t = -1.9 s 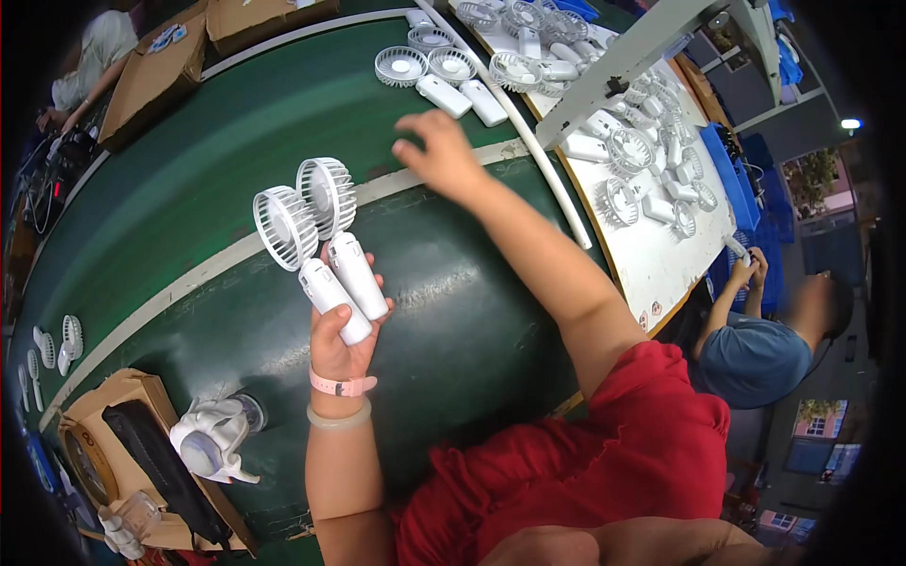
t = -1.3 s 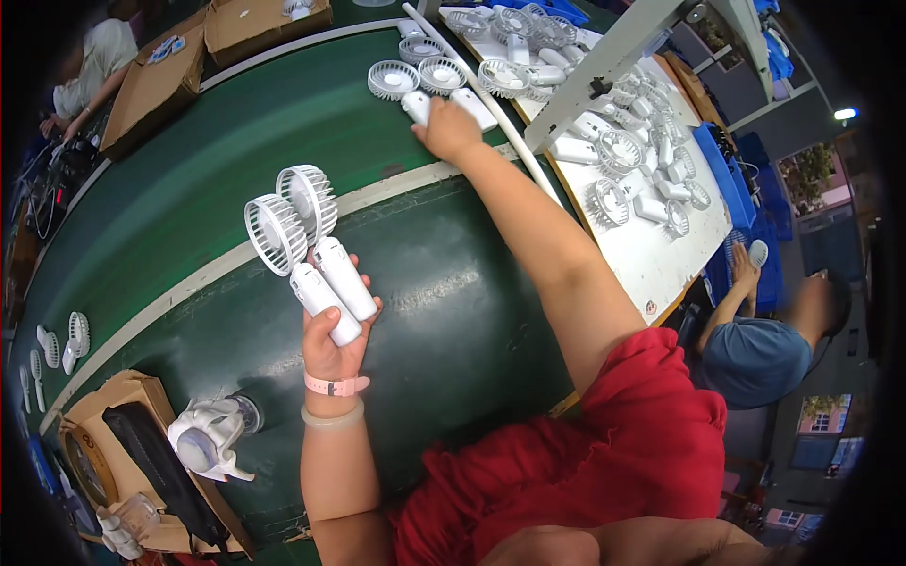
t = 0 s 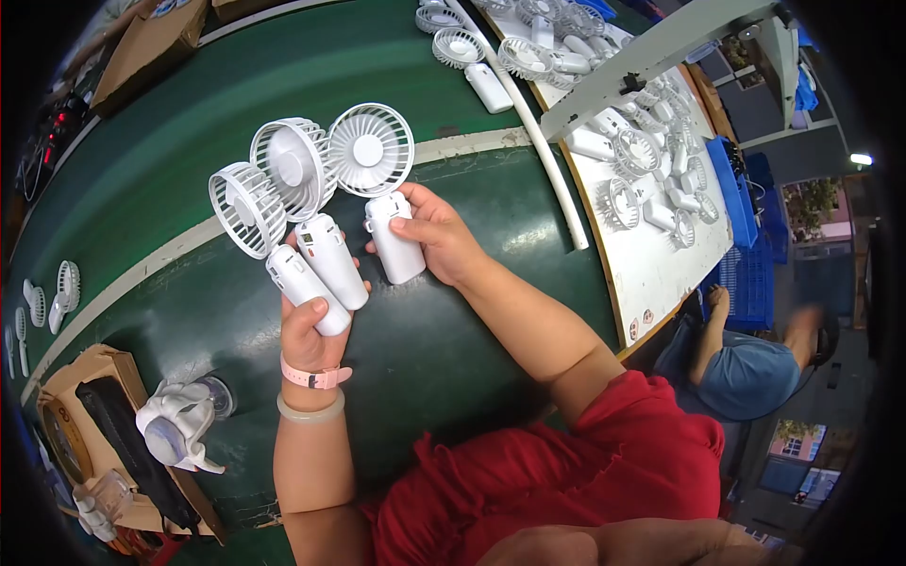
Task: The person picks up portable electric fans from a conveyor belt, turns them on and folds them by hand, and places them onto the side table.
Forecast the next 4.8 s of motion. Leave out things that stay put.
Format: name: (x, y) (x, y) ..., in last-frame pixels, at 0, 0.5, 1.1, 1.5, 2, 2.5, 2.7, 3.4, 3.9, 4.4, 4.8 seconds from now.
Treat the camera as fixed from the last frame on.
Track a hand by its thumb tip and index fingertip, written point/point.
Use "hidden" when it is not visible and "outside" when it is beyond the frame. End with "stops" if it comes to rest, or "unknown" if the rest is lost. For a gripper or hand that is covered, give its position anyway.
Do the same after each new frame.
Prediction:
pair of white handheld fans: (290, 224) (305, 220) (364, 180) (485, 168) (680, 222) stops
white handheld fan: (384, 192) (397, 186) (393, 237) (537, 189) (678, 223) (665, 206) stops
white handheld fan: (474, 69) (474, 69) (474, 69) (474, 69) (474, 69) (474, 69) (479, 74) (311, 266) (323, 268) (321, 271) (316, 255)
white handheld fan: (435, 14) (435, 14) (435, 14) (435, 14) (435, 14) (435, 14) (435, 14) (435, 14) (435, 14) (411, 36) (398, 48)
left hand: (324, 304)/(305, 229) (339, 294)/(317, 226) (416, 307)/(347, 224) (357, 273)/(345, 233) (368, 266)/(359, 235) (368, 261)/(358, 234) (350, 263)/(347, 234) (344, 264)/(341, 235) (356, 274)/(352, 245) (343, 282)/(347, 247) (315, 283)/(326, 237)
right hand: (394, 220)/(382, 193) (401, 214)/(390, 183) (390, 278)/(384, 196) (579, 191)/(478, 168) (671, 224)/(670, 221) (571, 192)/(580, 167) (483, 131)/(498, 106) (362, 251)/(371, 245) outside (422, 1)/(429, 12) (404, 77)/(408, 45)

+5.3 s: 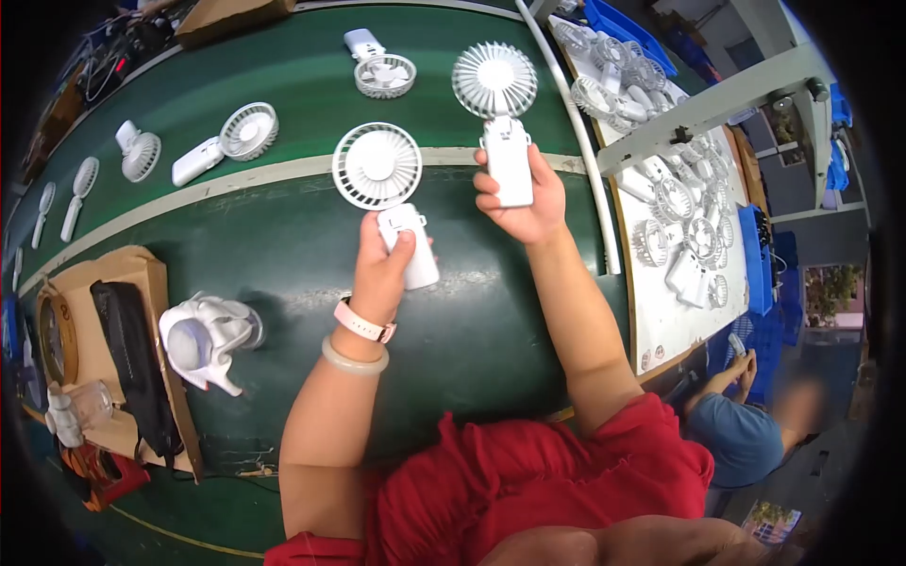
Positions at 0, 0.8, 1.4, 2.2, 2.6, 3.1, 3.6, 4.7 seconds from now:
white handheld fan: (389, 202) (393, 203) (396, 200) (393, 202) (390, 198) (392, 198) (378, 188) (381, 202)
white handheld fan: (500, 120) (481, 145) (480, 146) (476, 146) (476, 147) (459, 166) (451, 173) (447, 174)
left hand: (415, 232)/(402, 210) (413, 231)/(400, 198) (413, 230)/(400, 197) (411, 231)/(396, 198) (411, 228)/(394, 195) (403, 227)/(395, 203) (414, 237)/(397, 211) (419, 245)/(409, 190)
right hand: (534, 145)/(489, 131) (516, 164)/(469, 152) (518, 165)/(465, 151) (517, 163)/(466, 158) (516, 162)/(462, 157) (471, 189)/(449, 172) (458, 198)/(446, 176) (457, 196)/(442, 178)

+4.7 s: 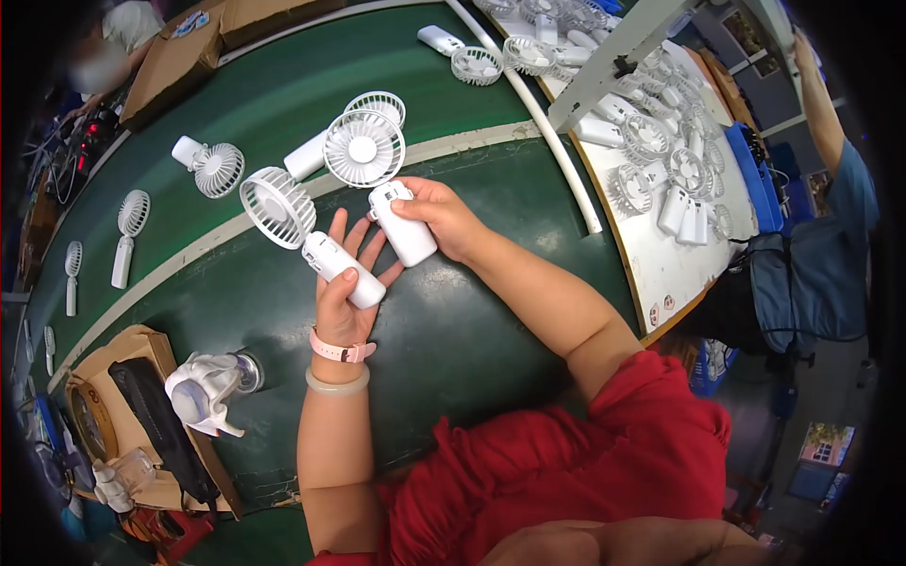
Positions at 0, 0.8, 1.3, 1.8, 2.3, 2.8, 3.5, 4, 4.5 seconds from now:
white handheld fan: (307, 238) (280, 242) (287, 238) (296, 237) (297, 239) (300, 237) (303, 238) (332, 199) (364, 164)
white handheld fan: (381, 184) (299, 204) (308, 201) (319, 203) (322, 204) (327, 202) (327, 204) (342, 217) (391, 156)
white handheld fan: (347, 130) (355, 107) (384, 130) (395, 137) (388, 167) (392, 168) (392, 169) (353, 228) (433, 155)
left hand: (351, 268)/(345, 212) (320, 261)/(311, 220) (326, 265)/(321, 221) (333, 274)/(331, 223) (336, 273)/(331, 224) (343, 272)/(333, 222) (354, 271)/(336, 224) (404, 278)/(354, 219) (378, 265)/(356, 222)
right hand: (391, 204)/(376, 190) (316, 159)/(333, 137) (432, 140)/(389, 151) (430, 156)/(391, 161) (398, 193)/(383, 178) (397, 194)/(384, 178) (396, 196)/(383, 178) (374, 280)/(366, 188) (451, 169)/(380, 165)

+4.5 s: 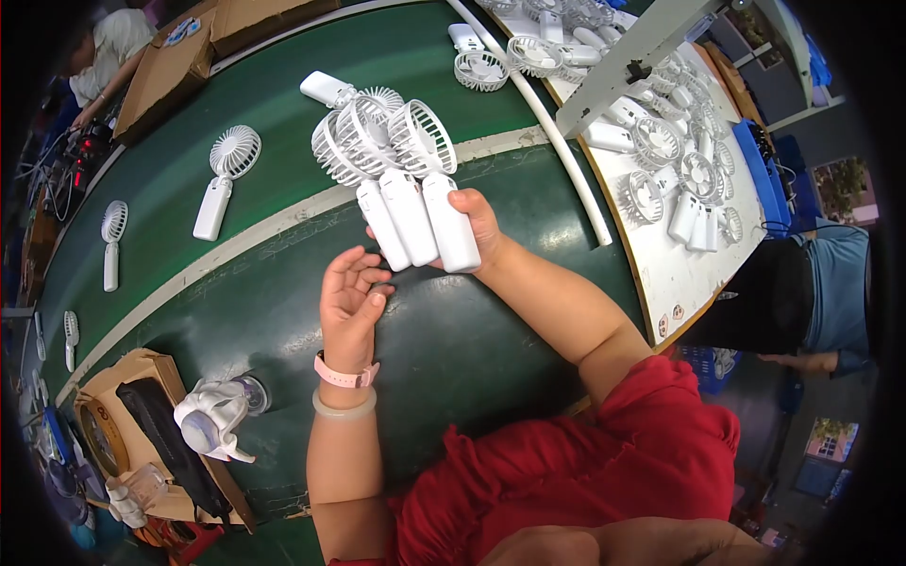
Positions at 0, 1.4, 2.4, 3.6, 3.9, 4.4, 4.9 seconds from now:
white handheld fan: (362, 187) (602, 218) (699, 130) hidden hidden hidden hidden
white handheld fan: (391, 177) (620, 215) (703, 124) hidden hidden hidden hidden
white handheld fan: (436, 178) (646, 238) (706, 119) hidden hidden hidden hidden
left hand: (381, 293)/(357, 246) (405, 315)/(384, 321) (457, 499)/(446, 481) outside outside outside outside
right hand: (455, 192)/(380, 185) (666, 266)/(595, 220) (697, 114)/(688, 113) (444, 253)/(430, 241) (442, 252)/(429, 242) (445, 256)/(433, 248) (445, 257)/(434, 249)

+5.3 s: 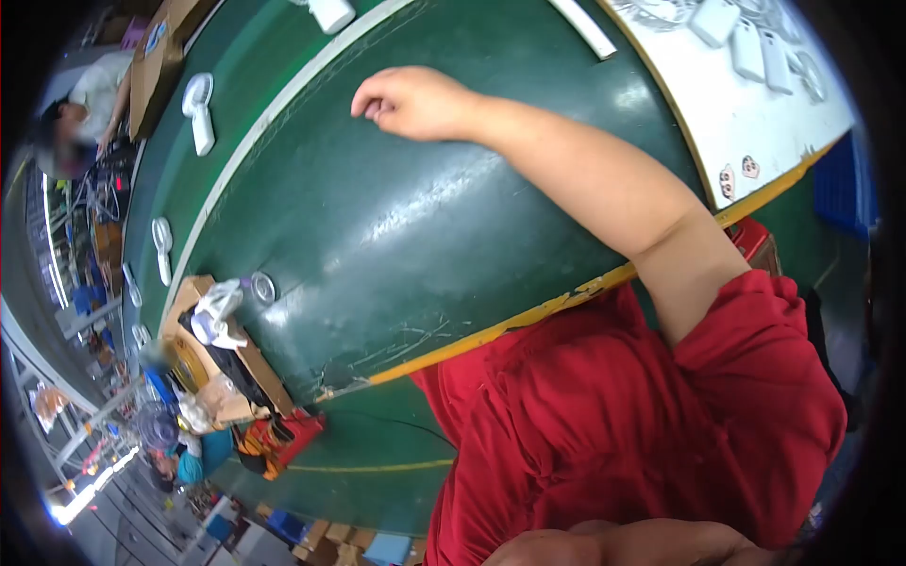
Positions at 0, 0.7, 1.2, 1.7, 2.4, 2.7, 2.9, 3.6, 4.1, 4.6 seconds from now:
white handheld fan: (163, 248) (163, 248) (163, 248) (163, 248) (163, 248) (163, 248) (163, 248) (163, 248) (187, 185) (192, 173)
left hand: outside (279, 529)/(266, 521) (285, 512)/(272, 510) (316, 449)/(314, 395) (392, 428)/(373, 409) (387, 426)/(368, 407) (382, 432)/(365, 413) (311, 282)/(299, 286) (204, 202)/(187, 219) (187, 195)/(185, 196)
right hand: (382, 113)/(362, 109) (381, 116)/(364, 114) (382, 118)/(362, 117) (377, 114)/(359, 109) (387, 89)/(366, 82) (390, 87)/(369, 82) (389, 91)/(369, 84) (378, 117)/(359, 118) (368, 115)/(354, 115) (362, 110)/(352, 110)

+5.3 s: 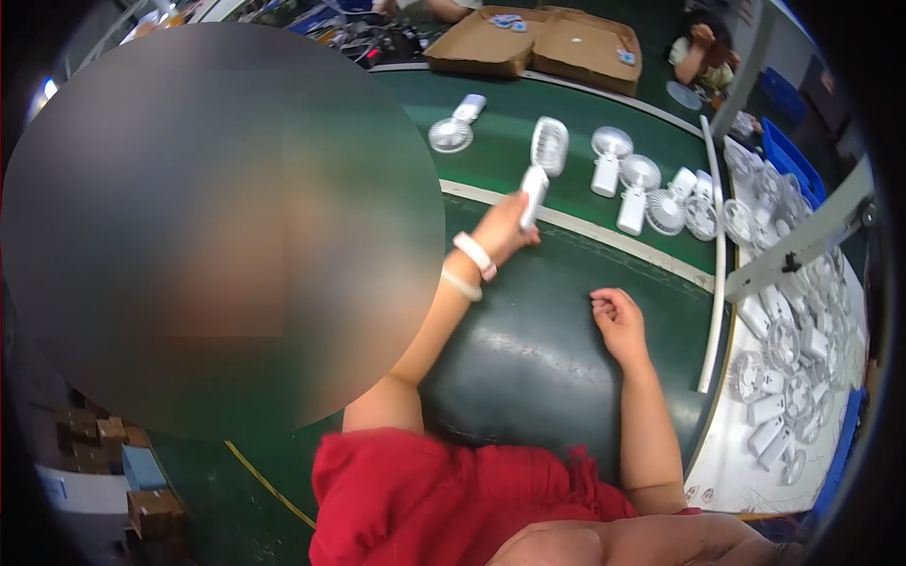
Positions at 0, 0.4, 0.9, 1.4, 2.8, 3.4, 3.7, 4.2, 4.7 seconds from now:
white handheld fan: (541, 171) (505, 230) (469, 209) (466, 206) (537, 274) (522, 258) (521, 257) (519, 247) (510, 247)
white handheld fan: (457, 125) (457, 125) (457, 125) (487, 123) (615, 281) (591, 240) (590, 241) (586, 258) (586, 260)
left hand: (523, 193)/(531, 204) (486, 260)/(511, 249) (452, 236)/(488, 236) (445, 234)/(484, 230) (538, 296)/(546, 279) (528, 286)/(533, 263) (527, 285)/(531, 261) (531, 296)/(529, 269) (526, 303)/(529, 282)
right hand: (598, 310)/(594, 298) (594, 304)/(590, 297) (578, 173)/(576, 164) (511, 116)/(500, 104) (620, 310)/(636, 287) (627, 273)/(595, 255) (624, 274)/(590, 256) (587, 283)/(581, 272) (579, 288)/(579, 270)

